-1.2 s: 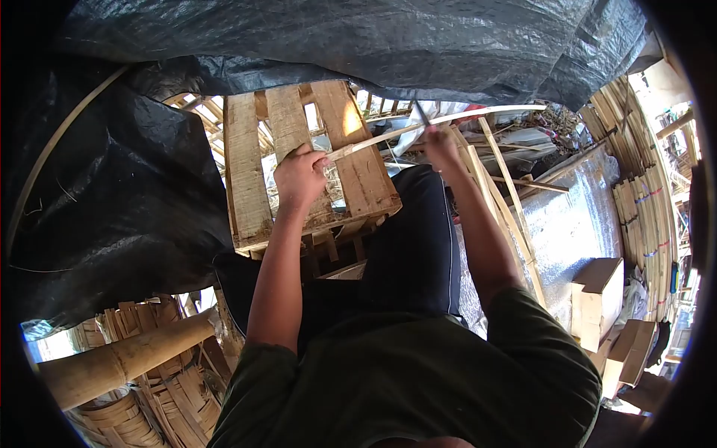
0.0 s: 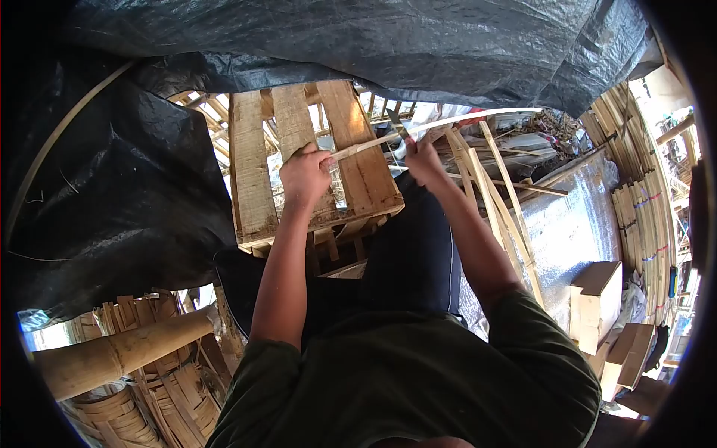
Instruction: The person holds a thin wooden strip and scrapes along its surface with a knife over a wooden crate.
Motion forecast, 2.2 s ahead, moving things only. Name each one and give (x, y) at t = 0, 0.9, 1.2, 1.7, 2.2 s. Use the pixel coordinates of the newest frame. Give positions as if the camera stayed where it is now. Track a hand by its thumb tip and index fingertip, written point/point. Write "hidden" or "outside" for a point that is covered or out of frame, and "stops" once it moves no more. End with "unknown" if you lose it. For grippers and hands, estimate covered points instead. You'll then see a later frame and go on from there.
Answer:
thin pale wooden strip: (432, 124) (425, 122) (420, 123) stops
metal-bladed knife: (403, 133) (408, 134) (403, 138) (374, 152) (384, 144)
right hand: (410, 138)/(409, 152) (410, 141)/(413, 155) (405, 143)/(408, 161) (385, 153)/(391, 168) (385, 154)/(388, 170)

